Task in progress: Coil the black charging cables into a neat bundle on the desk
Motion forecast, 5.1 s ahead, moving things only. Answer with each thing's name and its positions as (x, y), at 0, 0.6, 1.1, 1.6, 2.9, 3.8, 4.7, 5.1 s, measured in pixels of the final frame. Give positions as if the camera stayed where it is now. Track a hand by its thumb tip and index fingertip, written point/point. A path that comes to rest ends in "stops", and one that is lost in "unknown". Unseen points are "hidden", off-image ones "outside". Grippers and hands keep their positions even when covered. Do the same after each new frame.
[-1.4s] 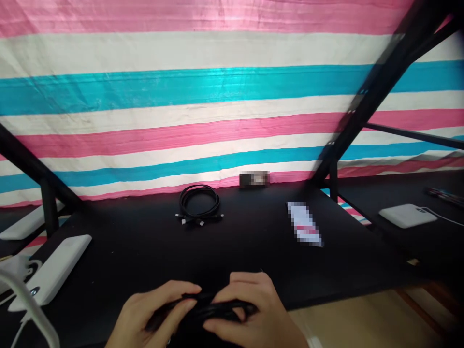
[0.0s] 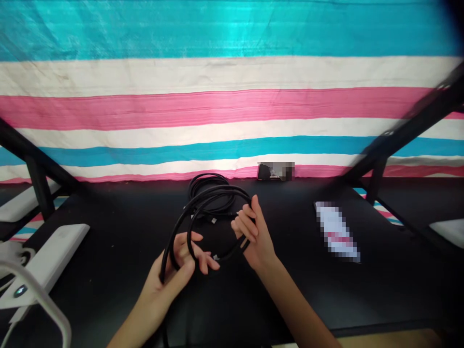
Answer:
black charging cable: (209, 230) (200, 270) (214, 236) (213, 246) (215, 259) (224, 248) (228, 222) (224, 209)
left hand: (192, 253)/(196, 238) (202, 237)/(204, 250) (207, 254)/(209, 251) (196, 223)/(198, 227) (218, 259)/(214, 251) (218, 242)/(223, 231) (222, 226)/(231, 245) (210, 209)/(208, 213)
right hand: (254, 194)/(251, 222) (208, 242)/(209, 243) (247, 205)/(257, 222) (225, 214)/(228, 223) (220, 229)/(220, 219) (227, 241)/(220, 232) (239, 200)/(237, 209) (242, 198)/(235, 195)

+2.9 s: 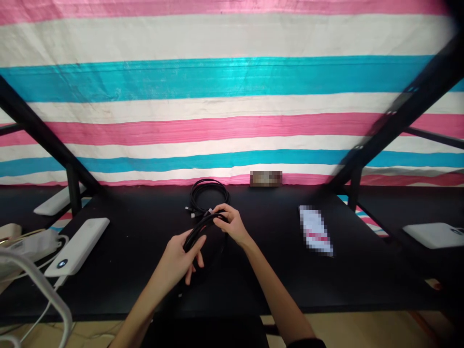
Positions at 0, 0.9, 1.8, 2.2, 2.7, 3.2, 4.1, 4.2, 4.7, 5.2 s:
black charging cable: (207, 242) (215, 235) (220, 217) (217, 207) (213, 221) (217, 236) (205, 219) (208, 222) (218, 231) (209, 211)
left hand: (208, 238)/(207, 237) (210, 231)/(215, 223) (214, 218)/(221, 234) (206, 206)/(204, 211) (206, 210)/(196, 193) unknown
right hand: (212, 220)/(213, 214) (217, 230)/(212, 223) (230, 201)/(228, 208) (231, 198)/(227, 198) (223, 206)/(216, 212) (221, 215)/(224, 224) (217, 212)/(214, 210) (221, 208)/(218, 207) (223, 212)/(221, 207) (230, 206)/(223, 198)

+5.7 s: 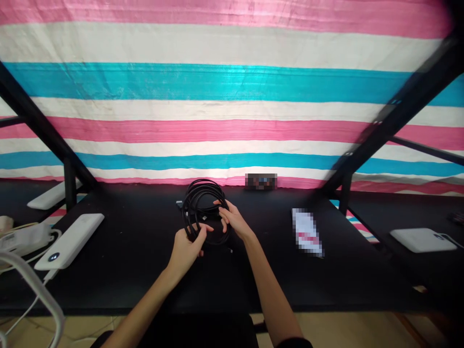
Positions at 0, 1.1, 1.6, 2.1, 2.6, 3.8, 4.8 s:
black charging cable: (204, 215) (190, 204) (210, 202) (211, 194) (209, 193) (204, 195) (203, 195)
left hand: (208, 226)/(211, 232) (198, 222)/(201, 238) (221, 219)/(222, 228) (202, 201)/(203, 209) (205, 202)/(204, 204) (200, 201)/(195, 209) (173, 199)/(180, 217)
right hand: (218, 207)/(213, 204) (215, 203)/(203, 205) (225, 198)/(227, 195) (226, 196)/(230, 195) (223, 200)/(226, 193) (219, 205)/(221, 196) (235, 203)/(238, 196)

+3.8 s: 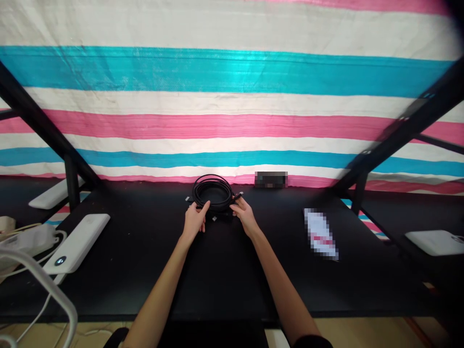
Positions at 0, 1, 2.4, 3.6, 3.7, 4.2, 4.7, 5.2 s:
left hand: (211, 202)/(205, 210) (183, 200)/(191, 219) (171, 206)/(171, 215) stops
right hand: (230, 206)/(232, 196) (246, 203)/(248, 196) (251, 204)/(251, 201) stops

